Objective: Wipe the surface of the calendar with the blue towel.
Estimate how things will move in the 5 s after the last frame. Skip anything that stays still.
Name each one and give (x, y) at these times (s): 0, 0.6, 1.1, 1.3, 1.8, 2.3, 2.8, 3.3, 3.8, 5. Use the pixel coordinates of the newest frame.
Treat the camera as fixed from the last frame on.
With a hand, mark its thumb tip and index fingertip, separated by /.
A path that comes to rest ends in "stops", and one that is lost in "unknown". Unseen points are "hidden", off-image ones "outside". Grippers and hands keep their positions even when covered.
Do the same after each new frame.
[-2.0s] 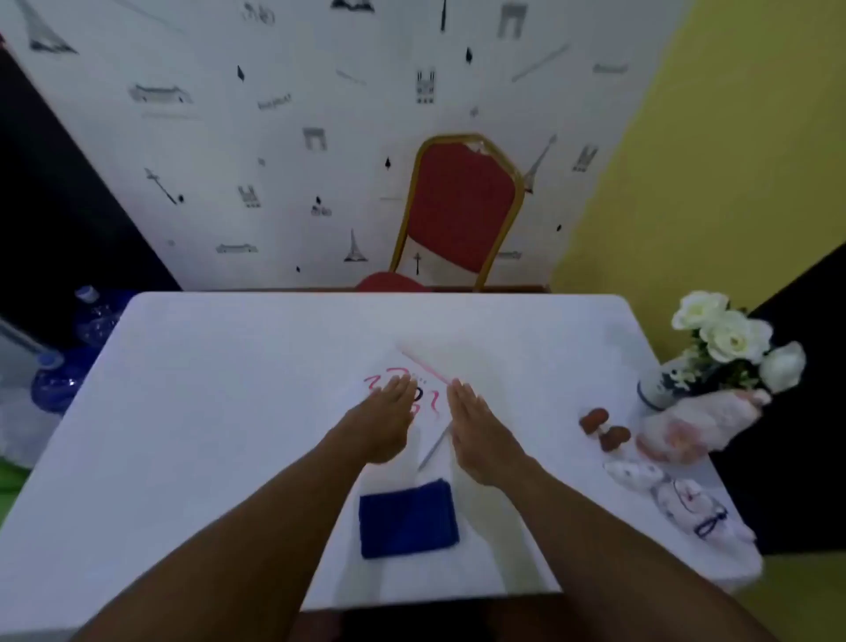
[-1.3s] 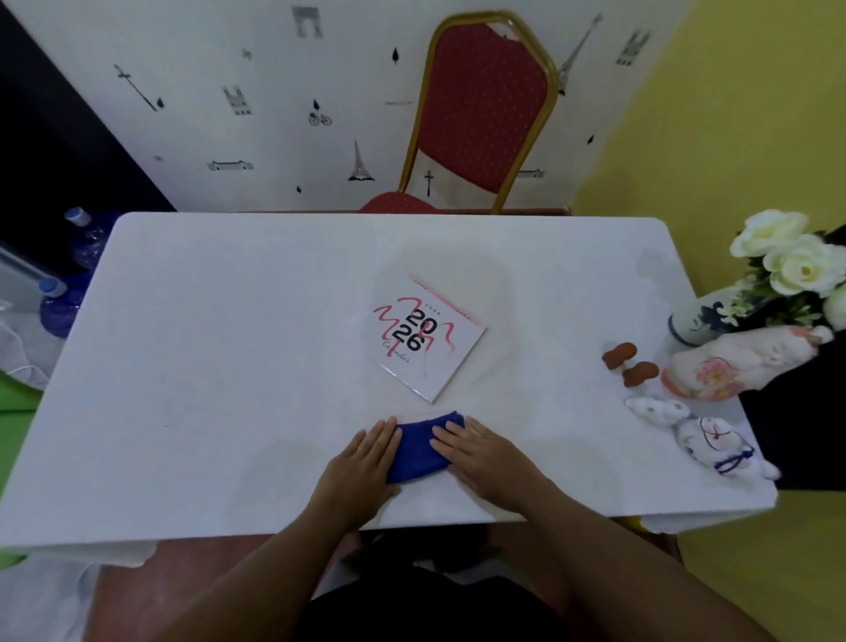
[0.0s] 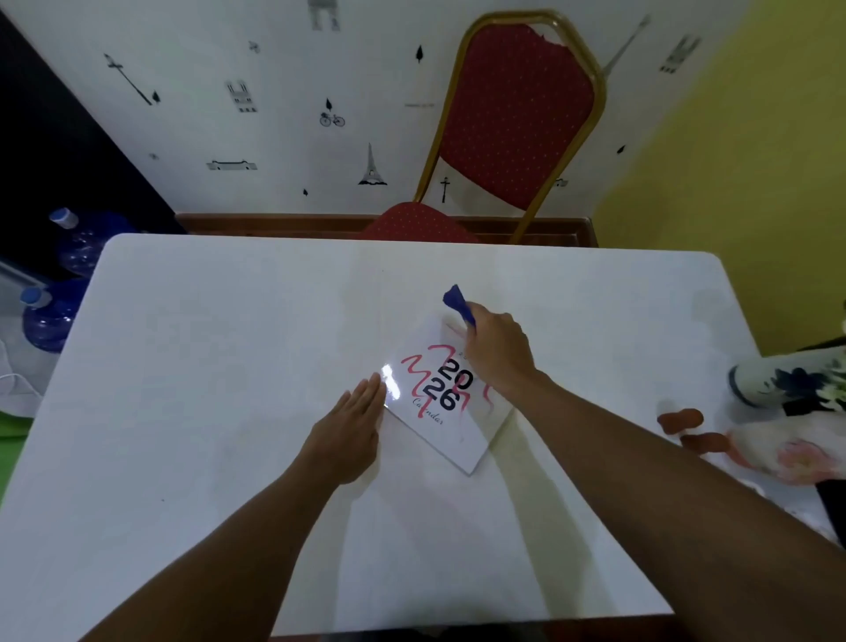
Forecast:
blue towel: (460, 306) (437, 358) (444, 397) (449, 413) (484, 372) (454, 431) (457, 349) (453, 437) (447, 347) (445, 377)
right hand: (469, 323)/(469, 309) (428, 387)/(403, 347) (438, 422)/(410, 396) (443, 440)/(416, 416) (464, 382)/(453, 355) (450, 442)/(429, 418) (452, 363)/(430, 340) (454, 451)/(430, 434) (438, 365)/(423, 330) (435, 397)/(413, 358)

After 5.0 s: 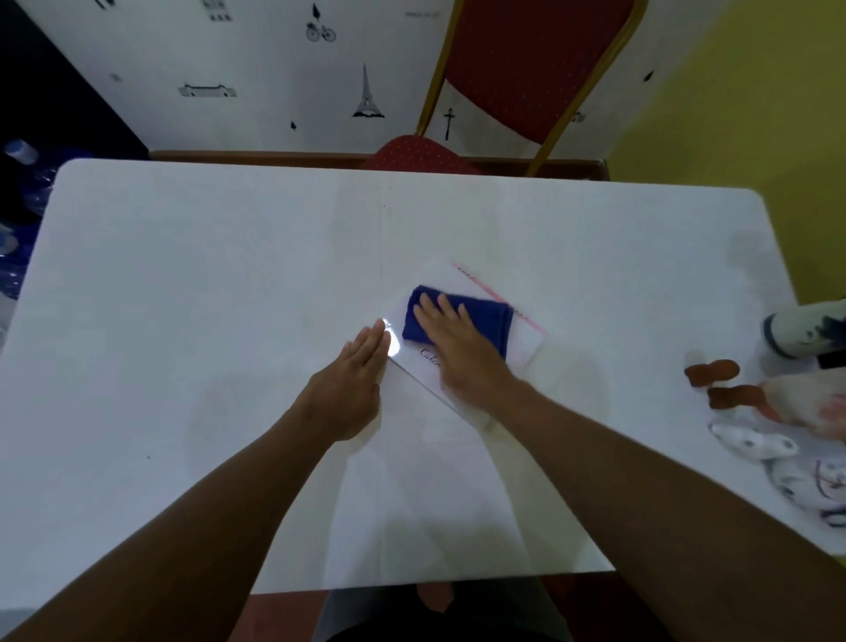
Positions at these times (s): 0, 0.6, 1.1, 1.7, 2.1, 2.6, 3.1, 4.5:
blue towel: (459, 324) (489, 376) (470, 388) (464, 366) (459, 345) (463, 389) (434, 361) (445, 376)
right hand: (445, 348)/(421, 304) (503, 374)/(484, 340) (460, 418)/(438, 374) (475, 333)/(479, 297) (453, 346)/(445, 312) (464, 398)/(442, 366) (434, 384)/(421, 345) (451, 391)/(437, 353)

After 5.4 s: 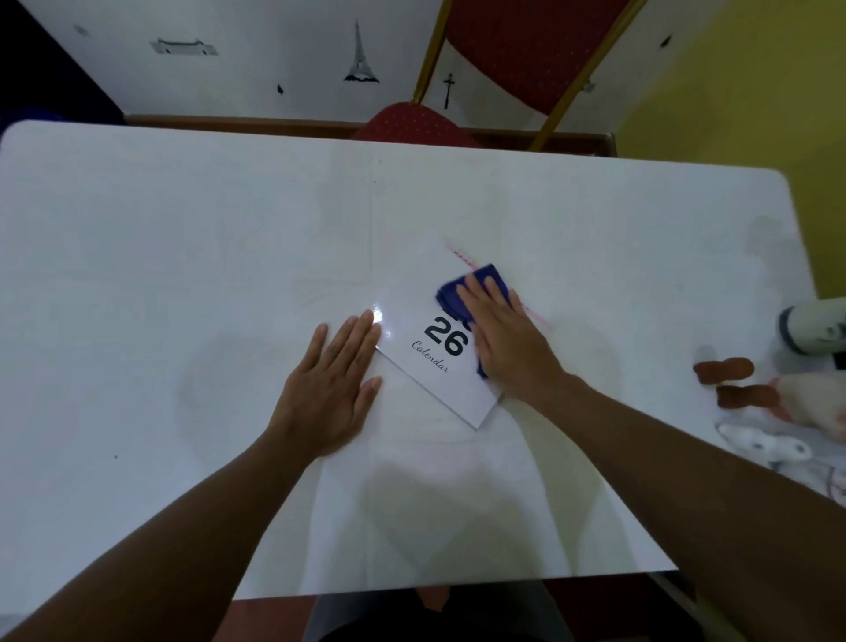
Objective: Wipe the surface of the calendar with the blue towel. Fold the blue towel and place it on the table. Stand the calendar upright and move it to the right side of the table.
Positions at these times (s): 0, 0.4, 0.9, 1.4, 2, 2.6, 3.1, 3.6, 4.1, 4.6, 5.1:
blue towel: (478, 311) (434, 332) (441, 432) (454, 483) (473, 466) (468, 493) stops
white 2026 desk calendar: (459, 332) (459, 332) (459, 332) (459, 332) (459, 332) (459, 332) (465, 336) (458, 331) (460, 280) (460, 297) (457, 305)
left hand: (372, 376)/(369, 326) (373, 376)/(369, 326) (381, 382)/(380, 330) (424, 470)/(413, 447) (429, 510)/(441, 472) (439, 514)/(440, 455) (404, 350)/(387, 300) (406, 324)/(381, 275) (415, 298)/(380, 246) (405, 335)/(390, 278) (355, 343)/(385, 296)
right hand: (482, 326)/(470, 289) (440, 347)/(421, 312) (471, 470)/(424, 439) (486, 482)/(483, 448) (530, 508)/(520, 487) (478, 538)/(476, 469) (488, 407)/(520, 364) (501, 383)/(515, 358) (526, 338)/(554, 300) (526, 356)/(548, 295) (535, 374)/(517, 323)

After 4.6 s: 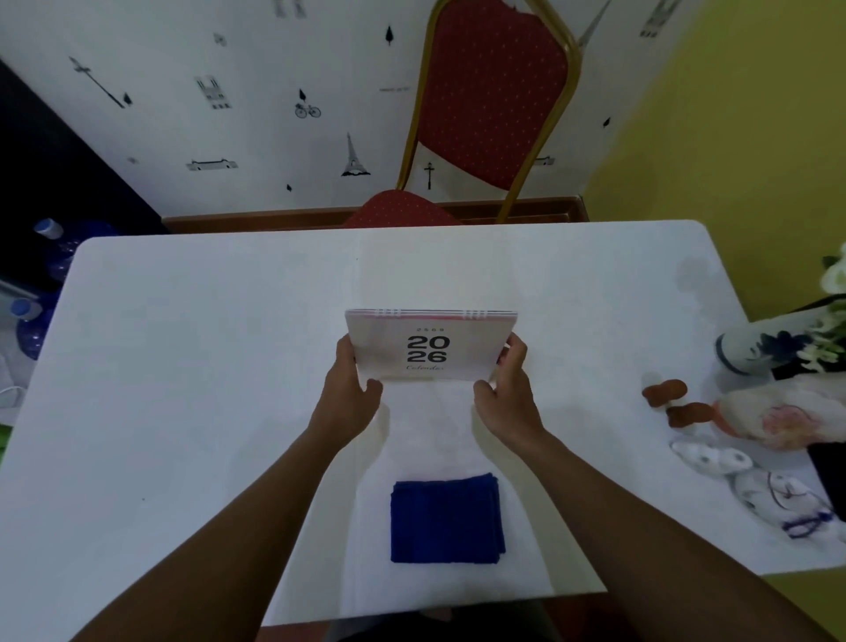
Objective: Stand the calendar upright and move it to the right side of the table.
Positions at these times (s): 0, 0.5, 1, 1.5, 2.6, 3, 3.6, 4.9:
white 2026 desk calendar: (430, 345) (431, 352) (431, 356) (431, 353) (557, 323) (659, 318) (667, 322) (688, 319)
left hand: (381, 378)/(366, 333) (342, 389)/(366, 349) (350, 398)/(370, 353) (337, 397)/(363, 349) (510, 348)/(512, 279) (623, 315)/(629, 261) (632, 312)/(630, 261) (653, 306)/(636, 260)
right hand: (484, 389)/(495, 337) (497, 406)/(480, 363) (505, 414)/(479, 367) (501, 408)/(485, 357) (609, 371)/(627, 310) (708, 372)/(732, 328) (713, 380)/(732, 346) (719, 383)/(765, 361)

